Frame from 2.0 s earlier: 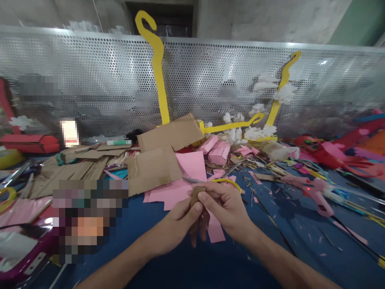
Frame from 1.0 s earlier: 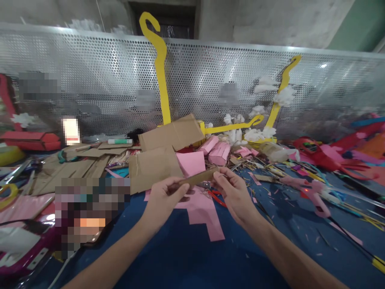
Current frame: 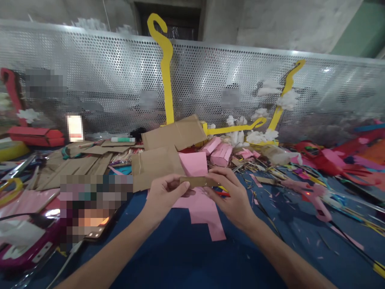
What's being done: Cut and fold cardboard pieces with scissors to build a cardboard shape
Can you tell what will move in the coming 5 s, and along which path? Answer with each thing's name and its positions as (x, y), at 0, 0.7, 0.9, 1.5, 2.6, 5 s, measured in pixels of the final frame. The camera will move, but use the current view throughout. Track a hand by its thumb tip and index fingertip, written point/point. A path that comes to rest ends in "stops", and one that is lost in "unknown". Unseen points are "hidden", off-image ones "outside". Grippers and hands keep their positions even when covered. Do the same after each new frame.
small folded cardboard strip: (199, 181) (200, 183) (200, 185) (227, 161) (229, 186) hidden
squarish taped cardboard sheet: (156, 166) (156, 166) (156, 166) (158, 164) (150, 151) (152, 255)
pink paper sheet with stepped edge: (196, 193) (196, 193) (196, 193) (196, 193) (196, 193) (203, 180)
left hand: (190, 182)/(191, 182) (192, 184)/(193, 182) (192, 187)/(194, 183) (174, 181)/(174, 164) (148, 164)/(148, 148) (186, 182)/(183, 176)
right hand: (209, 187)/(205, 176) (210, 188)/(205, 179) (207, 189)/(203, 181) (230, 169)/(229, 169) (234, 194)/(232, 187) unknown

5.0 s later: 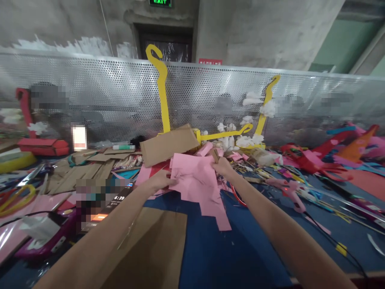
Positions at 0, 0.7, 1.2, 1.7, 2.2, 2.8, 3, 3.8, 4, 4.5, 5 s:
small folded cardboard strip: hidden (240, 174) (272, 201) (271, 222) (227, 200) (217, 187) stops
squarish taped cardboard sheet: (147, 249) (147, 249) (147, 249) (147, 249) (147, 249) (147, 241) (150, 218) (215, 157) stops
pink paper sheet with stepped edge: (196, 181) (191, 178) (201, 157) (223, 126) (170, 141) (137, 128) (129, 125) (168, 174) (178, 187) (180, 215) (185, 228)
left hand: (181, 184)/(178, 179) (175, 186)/(175, 174) (183, 155)/(181, 150) (220, 126)/(220, 115) (154, 146)/(152, 142) (129, 144)/(121, 142) (122, 143)/(115, 140) unknown

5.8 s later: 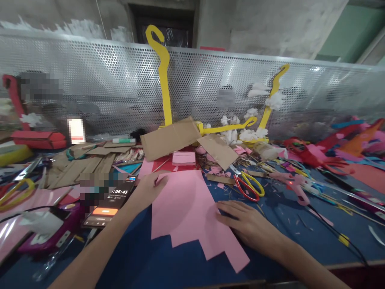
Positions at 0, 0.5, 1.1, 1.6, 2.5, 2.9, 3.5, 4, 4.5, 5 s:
pink paper sheet with stepped edge: (189, 210) (187, 211) (189, 222) (190, 221) (190, 221) (190, 221) (190, 221) (190, 221) (190, 221) (189, 217)
red paper sheet: (171, 166) (171, 166) (171, 166) (171, 166) (171, 166) (171, 166) (190, 169) (176, 167) (175, 138) (172, 119)
left hand: (168, 178)/(172, 175) (167, 176)/(172, 176) (176, 193)/(182, 180) (179, 200)/(181, 182) (170, 178)/(173, 176) (166, 175)/(174, 173) (171, 173)/(174, 173) (167, 162)/(171, 163) (168, 117)/(166, 121) (153, 90)/(146, 94)
right hand: (233, 222)/(215, 219) (228, 209)/(216, 200) (192, 209)/(184, 191) (193, 204)/(190, 185) (199, 198)/(195, 183) (200, 199)/(194, 185) (196, 177)/(191, 169) (183, 154)/(180, 148) (200, 165)/(196, 155) (203, 279)/(186, 260)

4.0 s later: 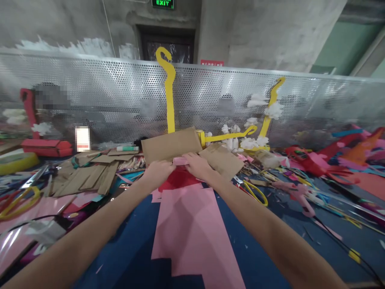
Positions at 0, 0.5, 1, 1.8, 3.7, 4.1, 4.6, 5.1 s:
pink paper sheet with stepped edge: (191, 233) (191, 233) (191, 228) (223, 281) stops
red paper sheet: (179, 177) (179, 150) (176, 131) (194, 253) (265, 133) (198, 244) (188, 250) (189, 249)
left hand: (169, 170)/(173, 171) (171, 127)/(169, 131) (158, 104)/(151, 107) (137, 250)/(150, 255) (152, 247)/(158, 230) (158, 237)/(156, 211) (157, 241)/(164, 227) (151, 238)/(156, 212)
right hand: (185, 163)/(182, 156) (202, 174)/(198, 164) outside/(189, 275) outside/(224, 268) (264, 126)/(257, 120) outside/(170, 262) (208, 227)/(207, 202) (178, 252)/(173, 218)

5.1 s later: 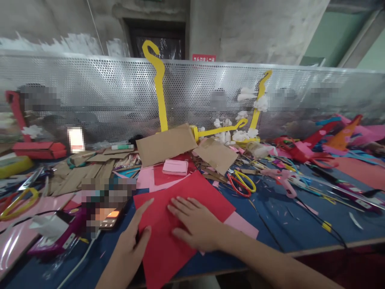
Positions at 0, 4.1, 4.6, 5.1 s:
red paper sheet: (177, 225) (165, 194) (164, 199) (163, 189)
long rectangular cardboard panel: (167, 144) hidden (176, 139) (176, 139)
right hand: (173, 234)/(168, 207) (200, 217)/(184, 208) (204, 216)/(184, 208) (189, 213)/(179, 193)

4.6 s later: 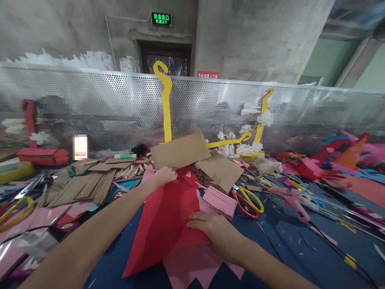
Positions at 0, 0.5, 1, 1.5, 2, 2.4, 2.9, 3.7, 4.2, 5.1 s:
squarish taped cardboard sheet: (220, 170) (220, 170) (220, 170) (220, 170) (220, 170) (220, 170) (220, 170) (207, 190) (199, 218) (205, 179)
red paper sheet: (167, 220) (166, 209) (162, 187) (166, 186) (176, 189) stops
small pink paper box: (220, 201) (220, 201) (220, 201) (220, 201) (220, 201) (221, 205) (180, 178) (167, 172) (167, 171) (170, 169)
left hand: (172, 183)/(175, 176) (167, 174)/(171, 175) (166, 169)/(171, 170) (167, 171)/(173, 172) (177, 184)/(176, 177) (194, 198)/(197, 189) (174, 178)/(170, 166) (167, 182)/(170, 175) (167, 181)/(164, 168) (177, 175)/(180, 171)
right hand: (208, 240)/(186, 229) (192, 235)/(181, 211) (184, 198)/(172, 191) (180, 187)/(178, 183) (198, 197)/(187, 186) (216, 205)/(215, 185) (196, 166)/(192, 163) (225, 208)/(207, 197) (200, 210)/(200, 196) (223, 172)/(220, 167)

